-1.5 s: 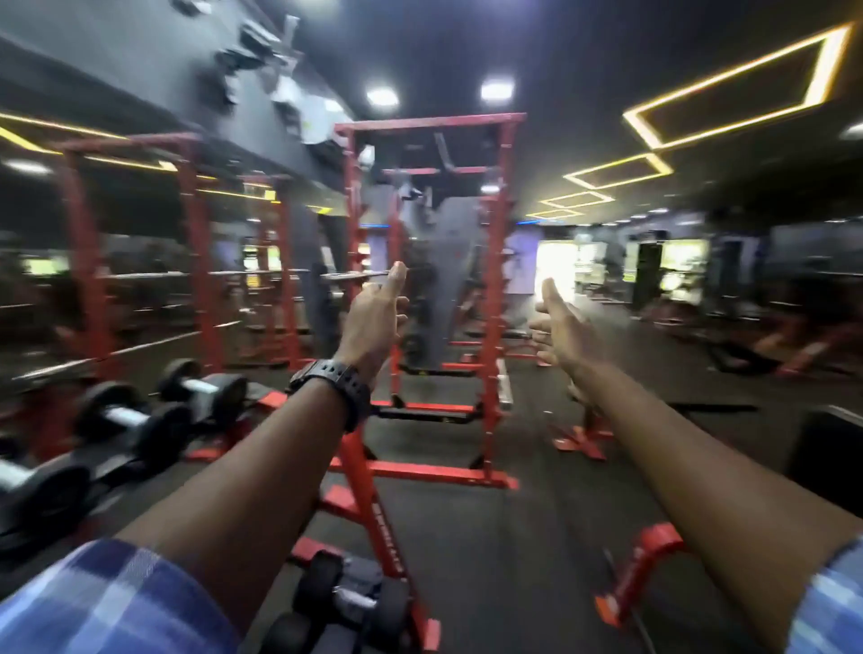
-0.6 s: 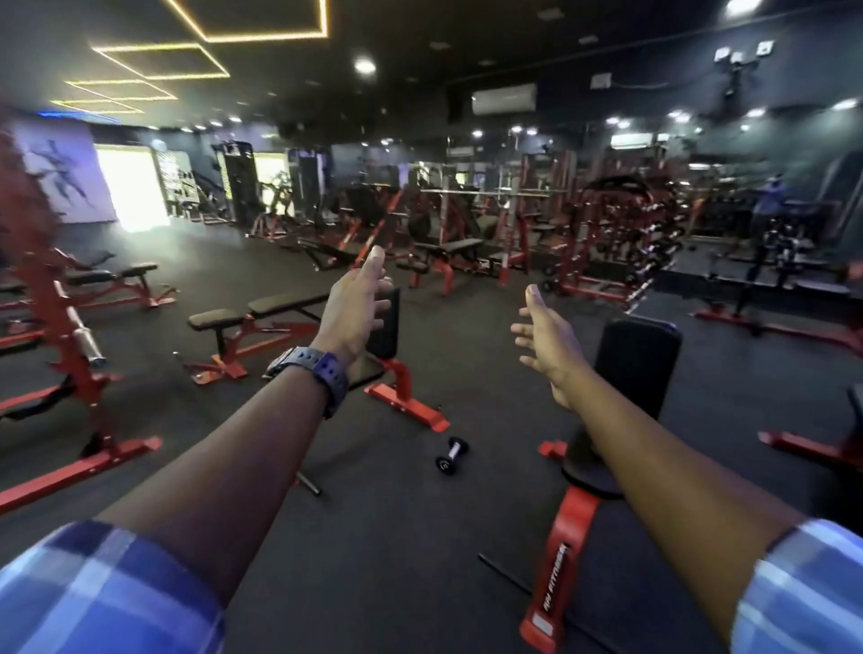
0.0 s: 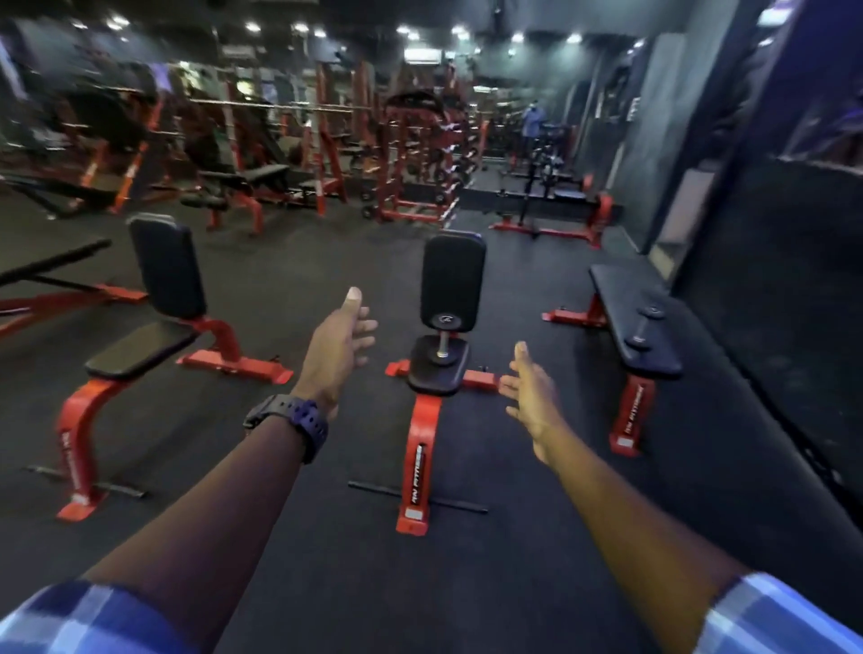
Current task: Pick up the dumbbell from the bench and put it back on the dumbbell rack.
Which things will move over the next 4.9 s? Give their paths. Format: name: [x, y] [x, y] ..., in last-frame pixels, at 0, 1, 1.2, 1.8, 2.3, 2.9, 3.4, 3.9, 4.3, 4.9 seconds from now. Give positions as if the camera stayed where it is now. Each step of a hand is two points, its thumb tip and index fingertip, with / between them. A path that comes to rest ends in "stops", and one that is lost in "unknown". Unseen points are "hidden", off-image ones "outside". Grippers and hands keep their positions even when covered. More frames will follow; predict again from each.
small black dumbbell with chrome handle: [645, 328] [645, 328] [645, 328] [645, 328] [645, 328] [645, 328] [645, 328] [647, 325] [649, 321] [732, 180]
left hand: [351, 289]/[374, 312] [368, 275]/[389, 296] [376, 273]/[398, 292] [589, 250]/[594, 270] [650, 235]/[652, 250] [675, 221]/[676, 234] [668, 247]/[671, 257] [640, 294]/[650, 303] [637, 283]/[649, 294] [704, 190]/[723, 191]
right hand: [519, 343]/[500, 375] [565, 354]/[546, 378] [576, 352]/[555, 375] [775, 324]/[740, 353] [774, 285]/[751, 308] [744, 255]/[728, 274] [688, 284]/[686, 283] [641, 332]/[647, 331] [642, 322]/[647, 321] [722, 166]/[729, 167]

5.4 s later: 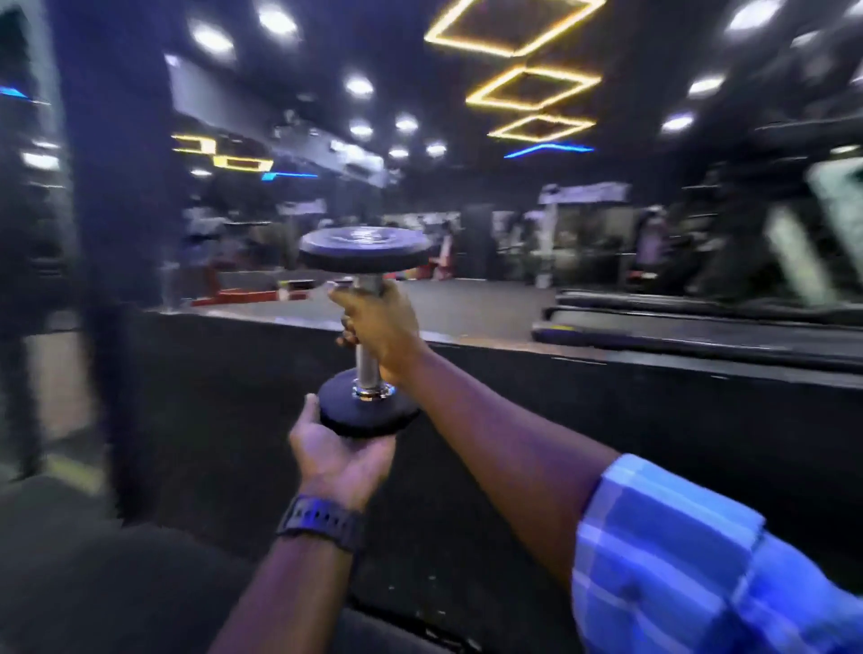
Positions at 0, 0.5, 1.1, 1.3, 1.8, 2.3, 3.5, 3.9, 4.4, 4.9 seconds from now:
small black dumbbell with chrome handle: [367, 334] outside hidden hidden hidden hidden hidden hidden hidden hidden
left hand: [321, 388]/[373, 373] outside unknown
right hand: [338, 289]/[336, 297] outside unknown

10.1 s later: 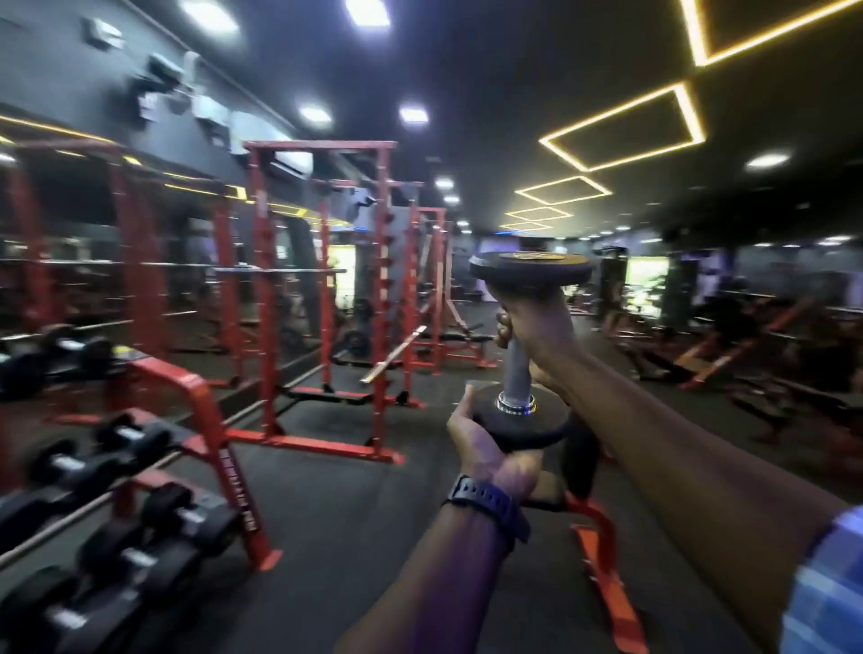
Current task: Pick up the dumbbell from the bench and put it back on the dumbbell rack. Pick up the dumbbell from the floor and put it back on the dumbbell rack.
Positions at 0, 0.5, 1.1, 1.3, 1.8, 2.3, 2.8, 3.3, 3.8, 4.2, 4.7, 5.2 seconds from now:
small black dumbbell with chrome handle: [522, 351] outside hidden hidden hidden hidden hidden hidden hidden hidden hidden hidden
left hand: [479, 378]/[529, 374] outside unknown
right hand: [487, 292]/[499, 305] outside unknown

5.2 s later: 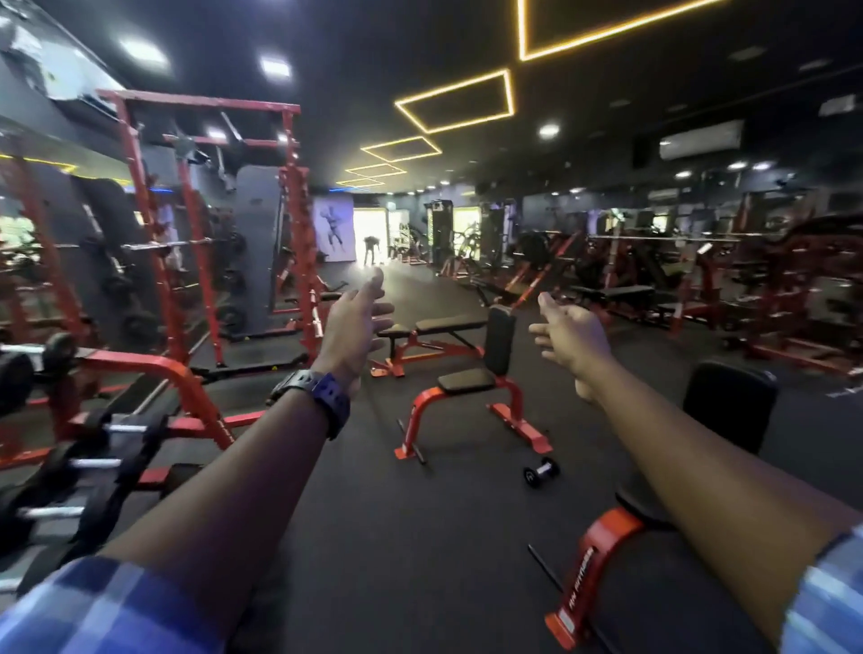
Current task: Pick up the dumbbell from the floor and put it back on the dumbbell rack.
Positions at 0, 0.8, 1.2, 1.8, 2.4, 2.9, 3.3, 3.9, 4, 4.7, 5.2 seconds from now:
small black dumbbell with chrome handle: [541, 472] [541, 472] [541, 472] [541, 472] [541, 472] [541, 472] [541, 472] [543, 468] [549, 459] [583, 280] [548, 246]
left hand: [374, 271]/[390, 294] [454, 320]/[462, 335] [466, 289]/[473, 301] [489, 287]/[495, 297] [516, 330]/[519, 340] [529, 374]/[532, 384] [529, 426]/[529, 441] [529, 455]/[533, 467] [533, 446]/[538, 456] [568, 288]/[578, 291] [540, 257]/[548, 257]
right hand: [541, 293]/[535, 316] [540, 354]/[538, 369] [536, 314]/[534, 326] [542, 310]/[541, 321] [552, 360]/[551, 374] [556, 396]/[550, 404] [551, 436]/[546, 444] [540, 456]/[540, 456] [546, 446]/[546, 447] [574, 268]/[575, 271] [543, 235]/[544, 239]

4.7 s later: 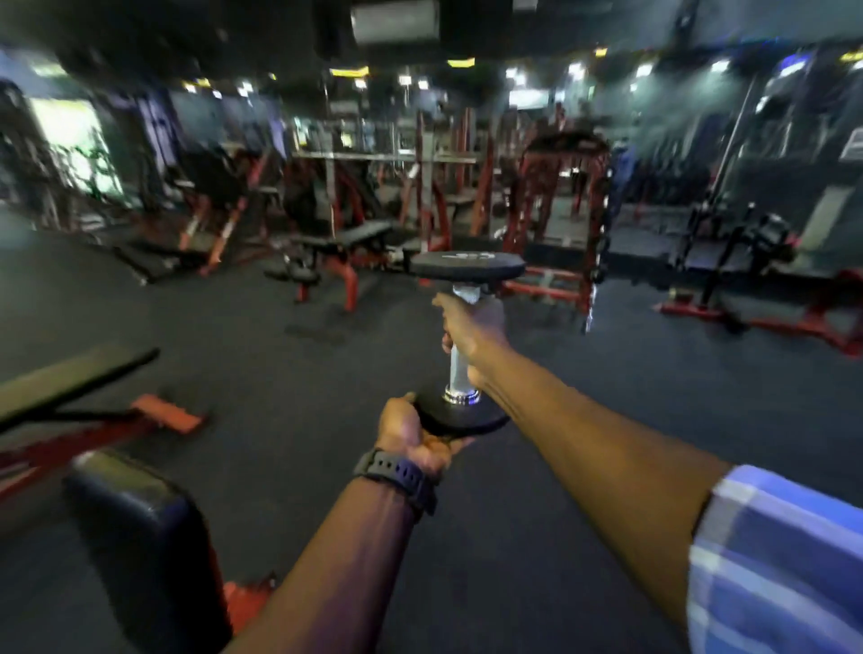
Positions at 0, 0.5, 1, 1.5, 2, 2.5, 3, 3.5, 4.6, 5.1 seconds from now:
small black dumbbell with chrome handle: [464, 344] [278, 202] hidden hidden hidden hidden hidden hidden hidden hidden
left hand: [422, 399]/[459, 398] [241, 304]/[306, 288] unknown
right hand: [430, 301]/[439, 316] [211, 108]/[230, 143] unknown

